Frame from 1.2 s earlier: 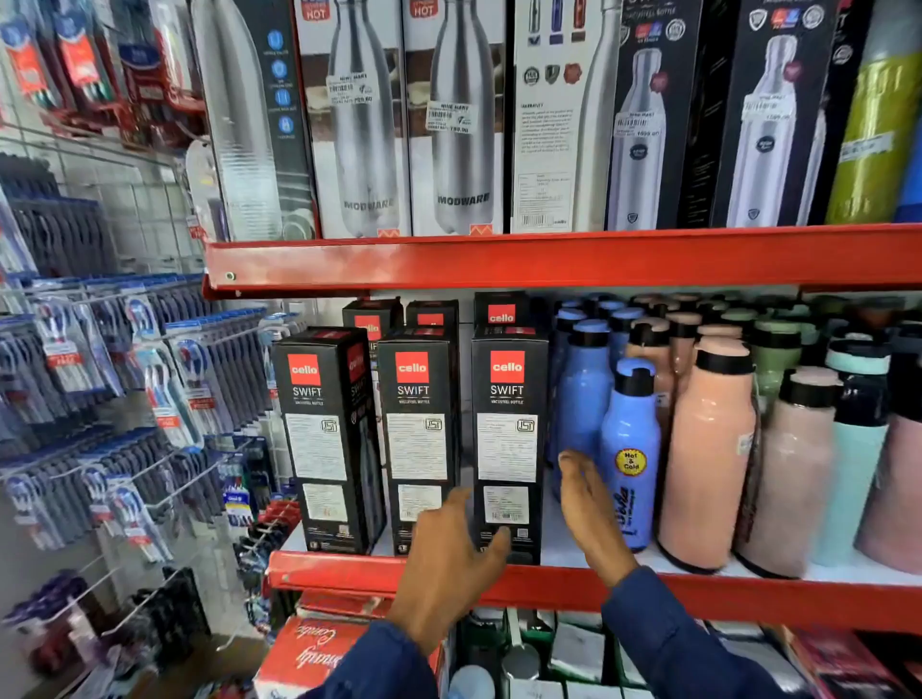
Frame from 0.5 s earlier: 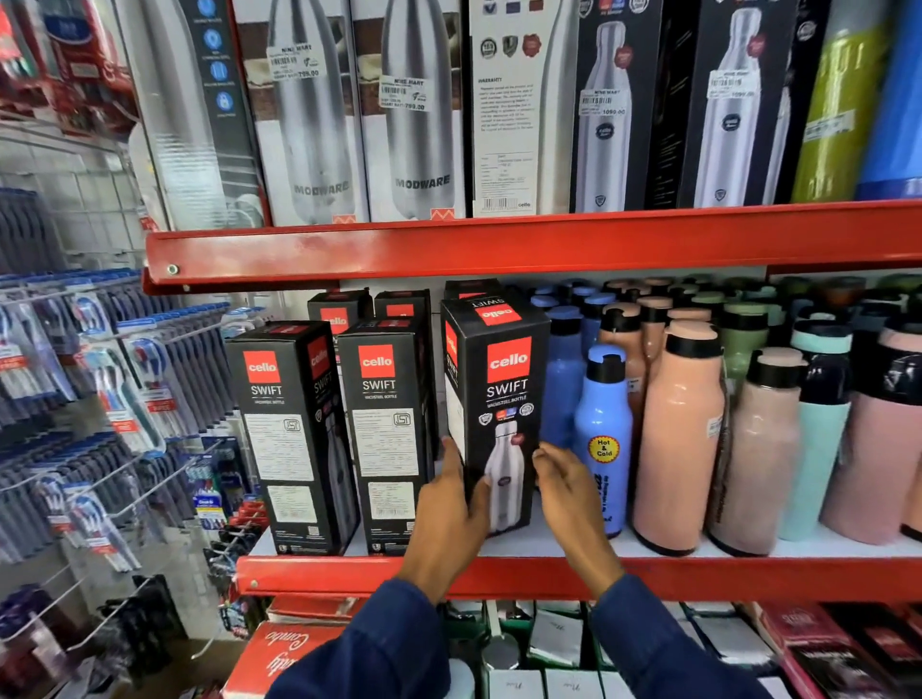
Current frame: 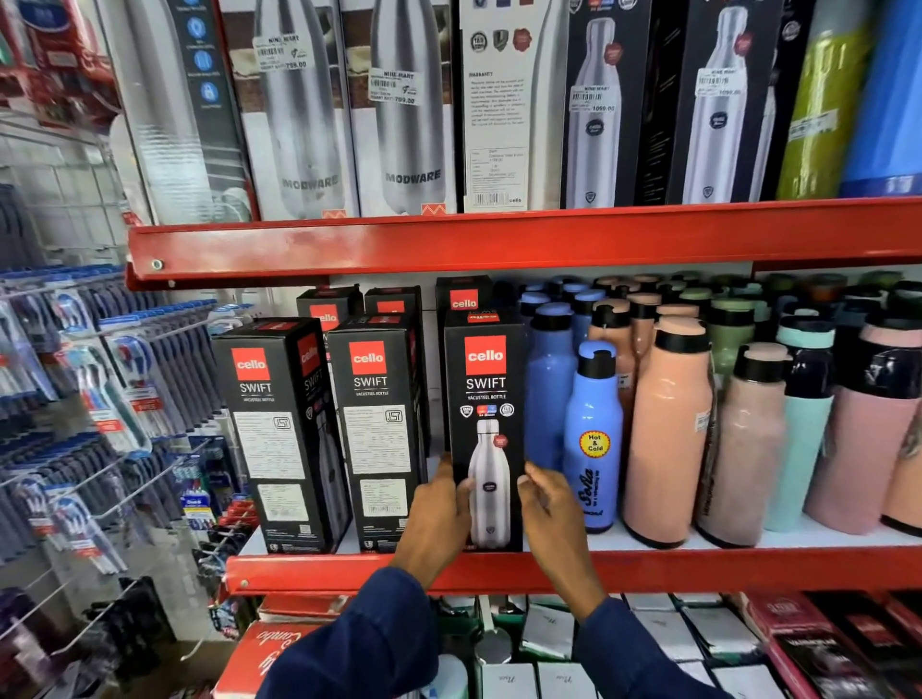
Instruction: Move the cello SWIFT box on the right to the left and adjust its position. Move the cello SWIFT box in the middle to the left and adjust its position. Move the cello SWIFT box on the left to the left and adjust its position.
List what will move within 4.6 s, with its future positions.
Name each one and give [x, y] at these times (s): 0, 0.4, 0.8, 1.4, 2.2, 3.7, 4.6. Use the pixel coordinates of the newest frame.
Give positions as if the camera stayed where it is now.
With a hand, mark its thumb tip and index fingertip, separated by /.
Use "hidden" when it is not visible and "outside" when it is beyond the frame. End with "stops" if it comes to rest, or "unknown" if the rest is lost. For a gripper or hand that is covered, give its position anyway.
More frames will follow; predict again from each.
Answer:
black cello SWIFT bottle box: [380, 432] [380, 432] [380, 432] [348, 419] [379, 429] [321, 445] [321, 445]
black cello SWIFT bottle box: [284, 435] [284, 435] [284, 435] [284, 435] [284, 435] [265, 418] [305, 431]
left hand: [465, 475]/[455, 463] [457, 503]/[445, 495] [381, 493]/[340, 473] [395, 494]/[323, 437] [368, 491]/[356, 441] [251, 489]/[225, 412] [275, 532]/[270, 516]
right hand: [523, 482]/[520, 462] [532, 494]/[524, 463] [420, 498]/[422, 463] [419, 488]/[398, 448] [409, 485]/[420, 450] [287, 478]/[317, 436] [318, 541]/[324, 504]

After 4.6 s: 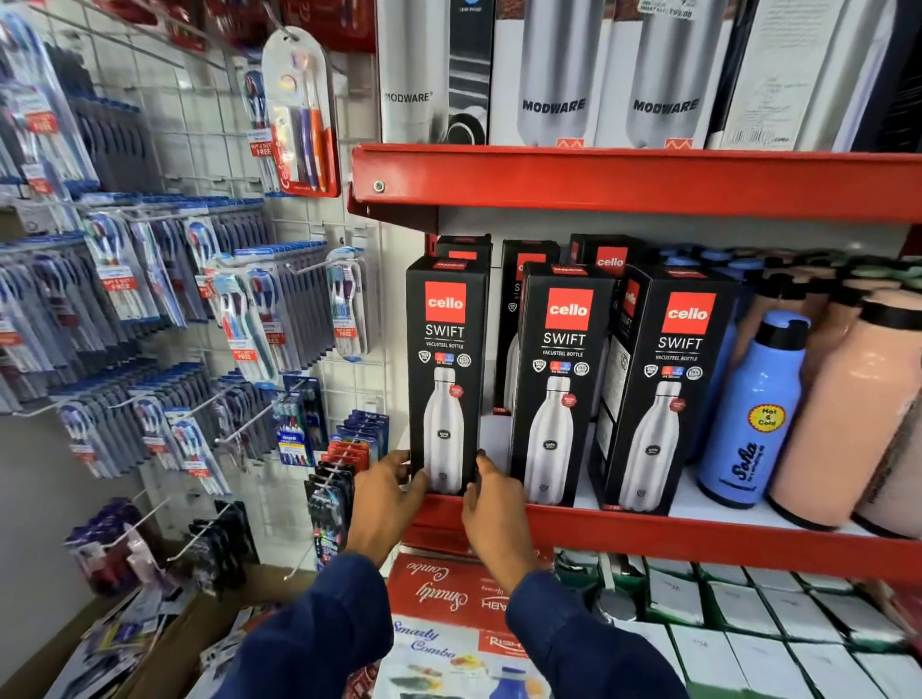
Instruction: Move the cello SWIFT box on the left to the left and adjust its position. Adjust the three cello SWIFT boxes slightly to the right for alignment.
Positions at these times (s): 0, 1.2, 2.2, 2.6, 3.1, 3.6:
black cello SWIFT bottle box: [664, 389] [664, 389] [664, 389] [664, 389] [656, 391] [646, 392]
black cello SWIFT bottle box: [445, 378] [418, 376] stops
left hand: [424, 471]/[414, 456] [495, 511]/[481, 479] [512, 501]/[486, 478] [586, 515]/[580, 491] [620, 518]/[596, 475] [608, 519]/[582, 481]
right hand: [476, 484]/[476, 449] [551, 526]/[556, 507] [568, 520]/[567, 490] [656, 529]/[659, 521] [667, 524]/[663, 496] [658, 529]/[659, 503]

